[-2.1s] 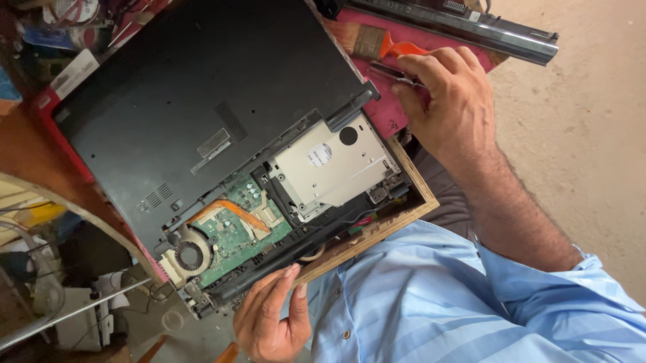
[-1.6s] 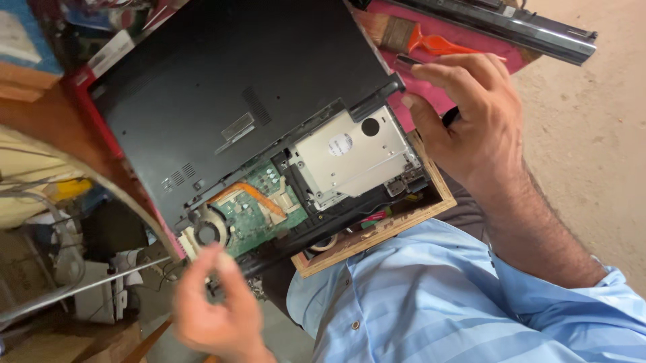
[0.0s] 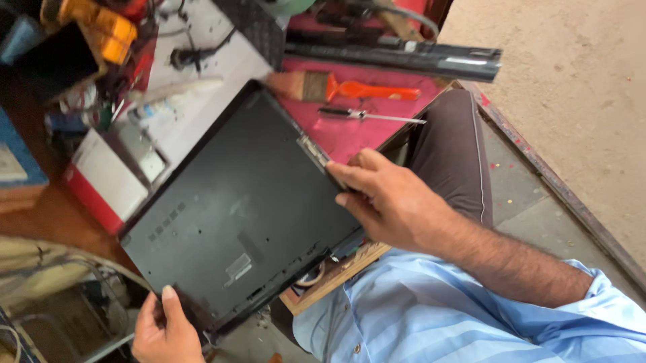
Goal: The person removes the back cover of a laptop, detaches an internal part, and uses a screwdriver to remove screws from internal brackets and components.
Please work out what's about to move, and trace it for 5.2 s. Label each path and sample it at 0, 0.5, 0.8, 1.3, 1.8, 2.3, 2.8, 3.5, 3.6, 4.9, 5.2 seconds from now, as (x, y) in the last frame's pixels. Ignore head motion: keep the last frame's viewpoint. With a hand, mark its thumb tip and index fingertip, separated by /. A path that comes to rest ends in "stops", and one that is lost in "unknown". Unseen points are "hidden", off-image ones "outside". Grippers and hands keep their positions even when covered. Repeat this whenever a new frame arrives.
black laptop back cover: (244, 212) (254, 214) (251, 213) (248, 206) (179, 167) (141, 150) (158, 230) stops
black-handled screwdriver: (357, 114) (357, 114) (357, 114) (357, 114) (357, 114) (357, 114) (331, 97) (392, 109) (390, 107) (401, 216) (389, 219)
left hand: (168, 289)/(161, 286) (163, 293)/(158, 289) (169, 291)/(167, 287) (168, 287)/(164, 282) (112, 263)/(100, 260) (89, 231)/(80, 227) (170, 277)/(154, 278) (346, 252)/(304, 214) (344, 250)/(305, 213) (311, 236)/(325, 209) (310, 237)/(327, 209)
right hand: (344, 203)/(331, 168) (346, 210)/(339, 166) (346, 209)/(337, 165) (347, 210)/(340, 160) (288, 151)/(283, 96) (278, 112)/(267, 88) (345, 103)/(332, 82) (385, 106)/(367, 103) (385, 104)/(367, 101) (377, 203)/(358, 207) (391, 222)/(349, 210)

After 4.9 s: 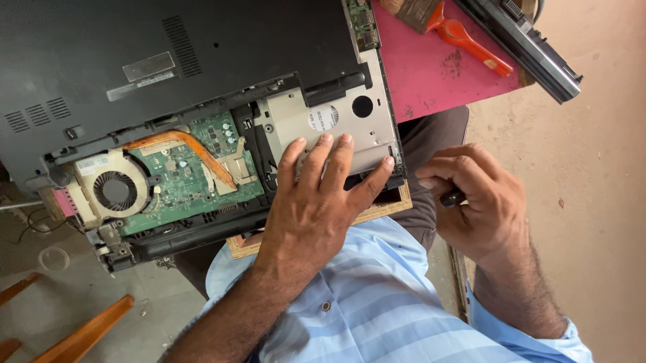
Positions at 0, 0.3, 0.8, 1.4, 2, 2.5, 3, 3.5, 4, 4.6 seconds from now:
black-handled screwdriver: (452, 199) (431, 198) (417, 197) (471, 199) (421, 190) (487, 177) (431, 185) (419, 190) (446, 179) (430, 210)
right hand: (441, 176)/(430, 170) (441, 200)/(410, 171) (431, 191)/(398, 167) (439, 184)/(442, 167) (433, 182)/(401, 163) (445, 169)/(452, 170) (430, 181)/(407, 167) (433, 189)/(398, 163) (412, 178)/(425, 154) (413, 181)/(405, 173)

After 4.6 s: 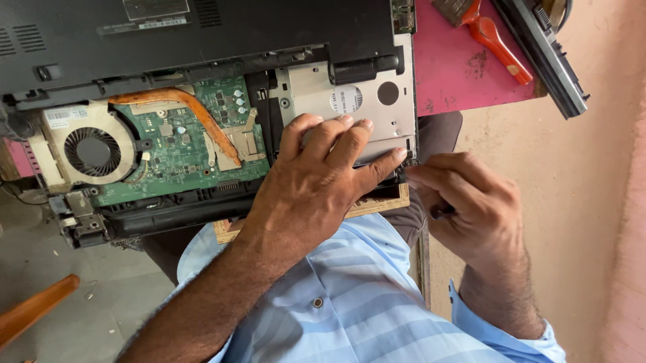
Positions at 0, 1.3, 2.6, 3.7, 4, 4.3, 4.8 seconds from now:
black-handled screwdriver: (441, 211) (448, 196) (487, 208) (456, 183) (446, 185) (472, 185) (478, 192)
left hand: (361, 174)/(398, 151) (357, 170)/(399, 152) (368, 176)/(397, 151) (369, 172)/(404, 148) (367, 174)/(403, 148) (367, 173)/(407, 153) (372, 181)/(418, 160)
right hand: (422, 179)/(418, 170) (420, 164)/(426, 153) (512, 202)/(475, 183) (469, 216)/(494, 190) (454, 207)/(491, 193) (486, 203)/(537, 198) (464, 194)/(506, 191)

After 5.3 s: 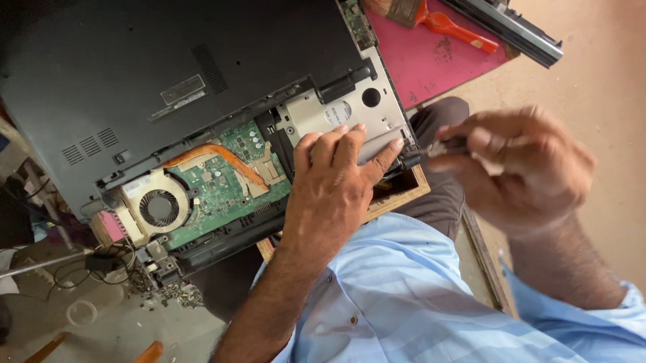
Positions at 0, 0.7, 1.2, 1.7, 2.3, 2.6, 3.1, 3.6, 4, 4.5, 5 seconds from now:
black-handled screwdriver: (444, 148) (433, 148) (434, 149) (428, 141) (425, 147) (420, 149) (430, 159) (434, 139) (403, 153) (421, 158) (422, 157)
left hand: (369, 169)/(400, 139) (371, 166)/(396, 141) (425, 197)/(415, 137) (433, 153)/(429, 126) (431, 159)/(433, 134) (431, 167)/(437, 138) (431, 156)/(438, 134) (437, 162)/(436, 128) (390, 206)/(397, 138) (393, 198)/(395, 145) (388, 194)/(392, 142)
right hand: (438, 149)/(467, 131) (453, 152)/(424, 125) (451, 144)/(415, 117) (433, 161)/(414, 115) (453, 172)/(456, 139) (438, 177)/(456, 149) (446, 168)/(426, 147) (443, 159)/(460, 141) (449, 155)/(414, 142) (433, 156)/(395, 122) (434, 152)/(401, 111)

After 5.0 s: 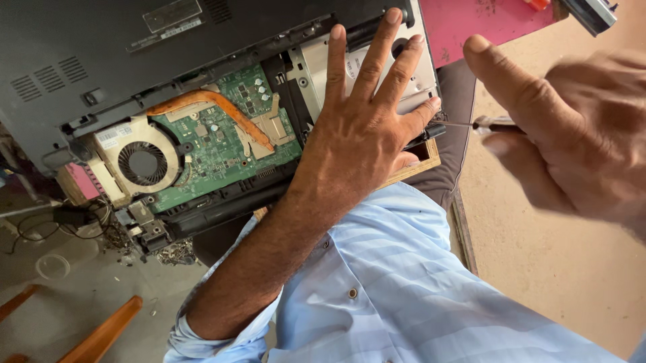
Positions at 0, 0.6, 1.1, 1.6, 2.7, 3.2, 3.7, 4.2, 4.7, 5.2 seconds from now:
black laptop back cover: (170, 16) (170, 16) (170, 16) (170, 16) (170, 16) outside outside (236, 10) (244, 36) (240, 36)
black-handled screwdriver: (486, 125) (490, 131) (482, 125) (466, 125) (548, 112) (451, 23) (453, 22) (476, 89) (462, 111) (461, 114)
left hand: (417, 165)/(435, 104) (399, 187)/(395, 138) (400, 163)/(399, 144) (404, 151)/(396, 144) (213, 142)/(169, 113) outside outside (57, 146)/(44, 134) (86, 144)/(70, 145) (89, 145)/(72, 144)
right hand: (499, 121)/(477, 62) (514, 111)/(473, 61) (514, 152)/(489, 136) (494, 139)/(481, 126) (557, 126)/(571, 100) (421, 21)/outside (416, 39)/outside (440, 95)/(426, 81) (430, 114)/(415, 100) (429, 121)/(415, 100)

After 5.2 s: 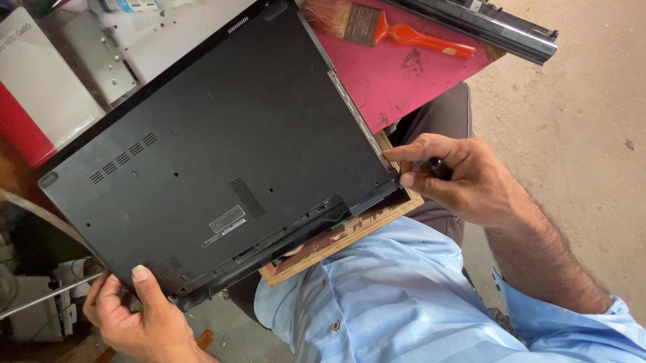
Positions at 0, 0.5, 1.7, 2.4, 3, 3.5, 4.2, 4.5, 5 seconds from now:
black laptop back cover: (220, 157) (231, 158) (237, 155) (237, 162) (241, 171) (242, 179) (246, 166) (246, 164) (195, 152)
black-handled screwdriver: (437, 167) (441, 181) (439, 175) (440, 186) (447, 194) (450, 200) (443, 190) (447, 190) (456, 164)
left hand: (140, 266)/(132, 262) (142, 264)/(133, 266) (137, 264)/(136, 261) (136, 271)/(126, 274) (119, 260)/(107, 265) (121, 264)/(107, 267) (154, 272)/(149, 267) (154, 272)/(140, 270) (98, 297)/(90, 291)
right hand: (405, 180)/(391, 160) (408, 198)/(391, 164) (408, 186)/(385, 158) (408, 201)/(390, 161) (417, 210)/(397, 162) (419, 214)/(397, 172) (411, 205)/(392, 164) (412, 211)/(397, 166) (416, 181)/(403, 145)

